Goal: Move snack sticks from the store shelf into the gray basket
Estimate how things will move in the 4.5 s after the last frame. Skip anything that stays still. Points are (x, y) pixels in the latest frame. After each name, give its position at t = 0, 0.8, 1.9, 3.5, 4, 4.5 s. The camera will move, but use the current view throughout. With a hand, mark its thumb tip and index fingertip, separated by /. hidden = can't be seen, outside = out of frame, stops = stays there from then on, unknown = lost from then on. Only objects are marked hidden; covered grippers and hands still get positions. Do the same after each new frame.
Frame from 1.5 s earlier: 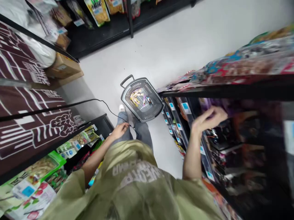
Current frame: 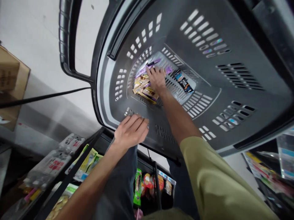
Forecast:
bunch of yellow and purple snack sticks: (146, 87) (145, 90) (177, 97) hidden hidden hidden
right hand: (148, 78)/(146, 69) (147, 93)/(151, 86) (166, 101)/(172, 100) unknown

